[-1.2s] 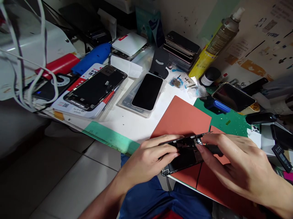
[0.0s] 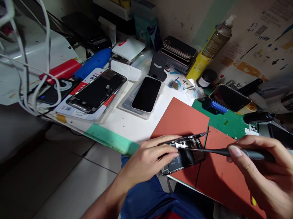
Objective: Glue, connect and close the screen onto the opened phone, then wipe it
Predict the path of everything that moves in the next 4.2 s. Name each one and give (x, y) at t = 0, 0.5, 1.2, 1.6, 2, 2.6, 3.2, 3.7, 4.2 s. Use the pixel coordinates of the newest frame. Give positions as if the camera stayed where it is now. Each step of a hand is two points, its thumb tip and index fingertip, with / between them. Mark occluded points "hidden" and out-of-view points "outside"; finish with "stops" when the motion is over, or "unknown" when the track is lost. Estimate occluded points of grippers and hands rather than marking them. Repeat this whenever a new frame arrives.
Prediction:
dark gray tweezers: (227, 152) (218, 166) (214, 165) (214, 166) (214, 166) (222, 159) (211, 155) (209, 151) (204, 146)
left hand: (173, 152)/(179, 153) (174, 153)/(179, 154) (175, 154)/(179, 155) (176, 154)/(179, 155) (176, 155)/(179, 154) (168, 148)/(180, 150) (165, 147)/(182, 149) (166, 146)/(182, 148) (166, 145)/(179, 146)
right hand: (230, 152)/(236, 146) (217, 166)/(226, 163) (214, 166)/(222, 163) (213, 167)/(223, 163) (214, 167)/(223, 164) (218, 162)/(227, 156) (207, 154)/(210, 153) (201, 151)/(201, 147) (195, 144)/(195, 143)

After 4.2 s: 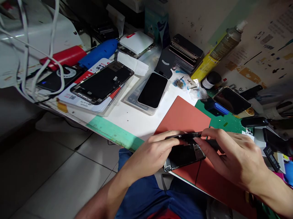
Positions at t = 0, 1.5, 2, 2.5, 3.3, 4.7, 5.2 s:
dark gray tweezers: (212, 144) (221, 146) (223, 147) (223, 149) (221, 147) stops
right hand: (202, 142)/(202, 140) (217, 145)/(218, 144) (217, 146)/(219, 144) (218, 150)/(218, 147) (213, 148)/(212, 145) (214, 142)/(214, 142) (212, 143)/(214, 143)

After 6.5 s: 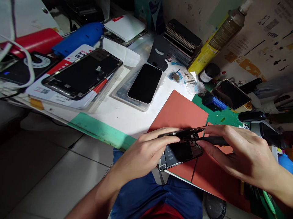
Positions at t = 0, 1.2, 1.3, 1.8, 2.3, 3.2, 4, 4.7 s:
dark gray tweezers: (214, 141) (215, 142) (215, 141) (216, 143) (216, 147) (214, 148) (207, 146) (206, 146)
right hand: (207, 143)/(204, 137) (206, 141)/(205, 141) (206, 141)/(205, 141) (210, 143)/(208, 143) (209, 143)/(209, 147) (206, 143)/(209, 148) (204, 153)/(198, 145) (212, 151)/(198, 146)

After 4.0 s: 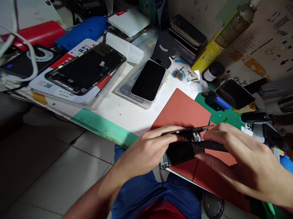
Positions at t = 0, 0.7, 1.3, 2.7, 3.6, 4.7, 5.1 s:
black replacement phone screen: (186, 131) (186, 130) (186, 130) (188, 133) (187, 140) (185, 150) (185, 150)
dark gray tweezers: (212, 145) (212, 145) (213, 146) (242, 168) (234, 177) stops
left hand: (168, 139)/(184, 139) (169, 139)/(184, 139) (169, 139)/(185, 140) (166, 139)/(183, 142) (163, 152)/(183, 151) (162, 166)/(168, 142) (164, 164)/(169, 142)
right hand: (208, 152)/(203, 144) (217, 150)/(202, 145) (208, 148)/(201, 143) (246, 176)/(252, 172) (224, 180)/(213, 187) (192, 157)/(175, 178) (193, 158)/(179, 178)

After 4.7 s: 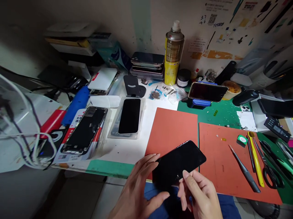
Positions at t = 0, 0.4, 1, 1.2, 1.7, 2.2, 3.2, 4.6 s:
opened phone body: (179, 167) (178, 166) (178, 165) (178, 166) (186, 180) outside outside outside
black replacement phone screen: (179, 164) (178, 164) (178, 163) (178, 163) (186, 178) outside outside outside
left hand: (162, 186)/(159, 164) (163, 184)/(160, 163) (163, 182)/(162, 162) (163, 180)/(164, 162) (179, 200)/(168, 172) (205, 200)/(206, 184) (208, 200)/(214, 194) (229, 214)/(226, 198)
right hand: (183, 170)/(178, 193) (184, 171)/(182, 192) (185, 168)/(179, 190) (184, 169)/(180, 191) (193, 178)/(184, 168) outside/(203, 204) outside (229, 205)/(220, 188)

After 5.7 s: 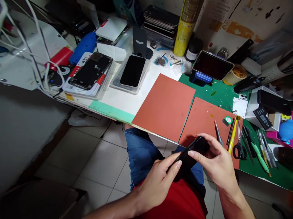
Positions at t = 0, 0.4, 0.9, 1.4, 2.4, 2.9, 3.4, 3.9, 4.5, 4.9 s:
opened phone body: (190, 159) (191, 158) (191, 155) (189, 158) (185, 157) (180, 151) (186, 155) (191, 151) (196, 156) (196, 155)
black replacement phone screen: (190, 158) (191, 157) (191, 155) (189, 158) (185, 157) (180, 150) (186, 155) (191, 150) (196, 155) (196, 154)
left hand: (184, 164)/(188, 155) (182, 161)/(187, 151) (177, 159)/(184, 148) (176, 158)/(184, 151) (176, 155)/(182, 150) (171, 145)/(176, 140) (182, 154)/(189, 150) (182, 155)/(189, 157) (187, 161)/(193, 155) (181, 159)/(188, 161)
right hand: (190, 151)/(196, 136) (192, 149)/(199, 136) (201, 147)/(210, 135) (193, 156)/(193, 142) (188, 156)/(185, 149) (189, 152)/(188, 145) (193, 154)/(188, 152) (203, 147)/(201, 137) (199, 152)/(198, 150) (202, 155)/(200, 148)

